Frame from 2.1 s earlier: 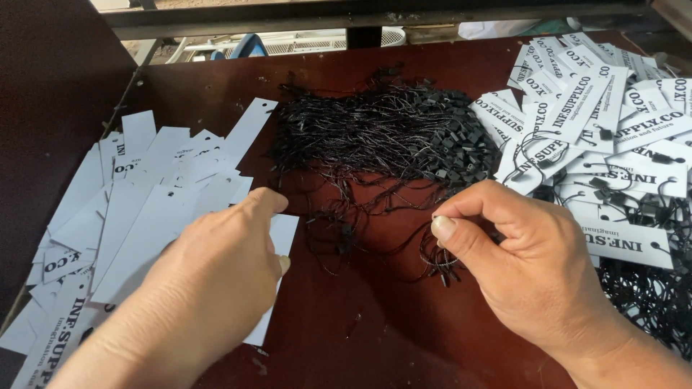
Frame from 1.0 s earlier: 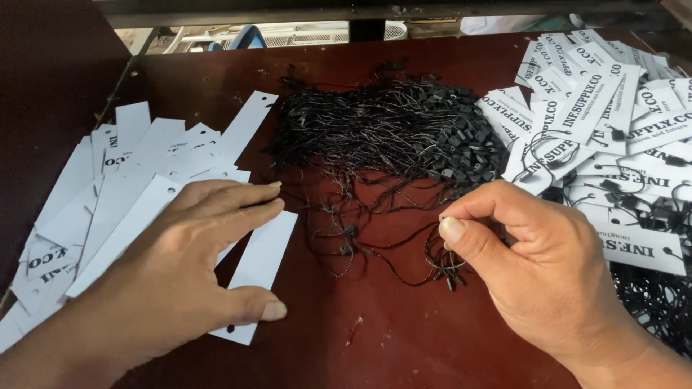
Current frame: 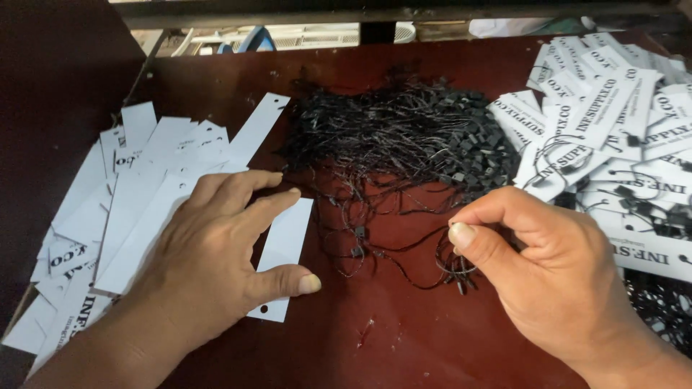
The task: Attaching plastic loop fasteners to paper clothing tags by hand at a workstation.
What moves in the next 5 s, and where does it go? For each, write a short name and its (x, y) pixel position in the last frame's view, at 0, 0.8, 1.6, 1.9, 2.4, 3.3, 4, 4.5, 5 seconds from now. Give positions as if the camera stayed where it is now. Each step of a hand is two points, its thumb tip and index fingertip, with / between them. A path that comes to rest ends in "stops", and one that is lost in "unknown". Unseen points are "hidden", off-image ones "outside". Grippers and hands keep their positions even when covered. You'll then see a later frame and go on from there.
white INF.SUPPLY.CO paper tag: (282, 256) (282, 256) (282, 256) (274, 254) (265, 252) (407, 241) (404, 197) (420, 269) (426, 281)
black loop fastener: (450, 251) (454, 248) (461, 245) (457, 244) (456, 242) hidden hidden (450, 220) (448, 232)
left hand: (314, 281)/(294, 193) (301, 306)/(276, 199) (306, 295)/(277, 189) (302, 290)/(273, 180) (291, 253)/(270, 205) (381, 271)/(399, 229) (394, 179)/(407, 186) (417, 219)/(424, 204) (425, 262)/(447, 235)
right hand: (459, 230)/(459, 234) (468, 226)/(465, 224) (474, 220)/(473, 218) (470, 225)/(470, 225) (470, 229)/(467, 228) (408, 273)/(397, 245) (448, 260)/(445, 262) (454, 228)/(446, 231) (457, 224)/(450, 237)

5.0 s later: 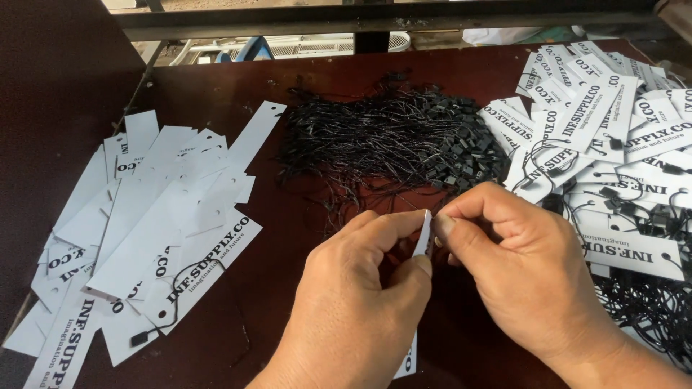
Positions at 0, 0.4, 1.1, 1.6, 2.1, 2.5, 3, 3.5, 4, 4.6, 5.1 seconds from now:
white INF.SUPPLY.CO paper tag: (416, 281) (422, 288) (417, 285) (427, 296) (439, 282) (444, 279) (451, 298) (459, 307) (460, 309) (423, 318) (602, 131)
black loop fastener: (436, 232) (439, 234) (435, 228) (432, 224) (454, 204) (470, 204) (449, 214) (452, 218) (449, 220) (421, 219) (509, 207)
left hand: (413, 260)/(433, 234) (419, 262)/(433, 221) (405, 249)/(428, 219) (413, 254)/(435, 220) (440, 239)/(466, 223) (465, 213)/(477, 228) (439, 222)/(442, 233) (439, 225)/(437, 235) (429, 226)/(428, 240) (413, 219)/(409, 227) (413, 224)/(410, 227)
right hand: (445, 224)/(438, 237) (442, 222)/(439, 232) (438, 228)/(439, 230) (435, 229)/(433, 234) (455, 209)/(448, 215) (476, 214)/(465, 221) (453, 228)/(452, 237) (460, 229)/(453, 238) (459, 230)/(452, 251) (450, 260)/(426, 223) (539, 183)/(520, 194)

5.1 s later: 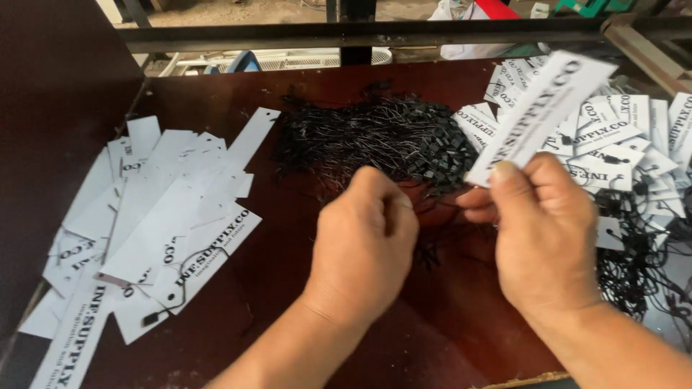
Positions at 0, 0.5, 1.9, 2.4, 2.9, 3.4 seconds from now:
white INF.SUPPLY.CO paper tag: (541, 119) (653, 53) (550, 117) stops
black loop fastener: (476, 186) (606, 108) (565, 152) stops
black loop fastener: hidden (446, 229) (350, 181) (331, 193) (346, 191) (352, 181)
left hand: (397, 206)/(395, 209) (423, 241)/(415, 249) (325, 166)/(322, 154) (287, 172)/(284, 146) (318, 171)/(326, 162) (340, 193)/(346, 184)
right hand: (500, 167)/(486, 178) (616, 99)/(627, 108) (394, 201)/(386, 191) (404, 199)/(398, 198) (392, 207)/(382, 165) (399, 203)/(389, 167)

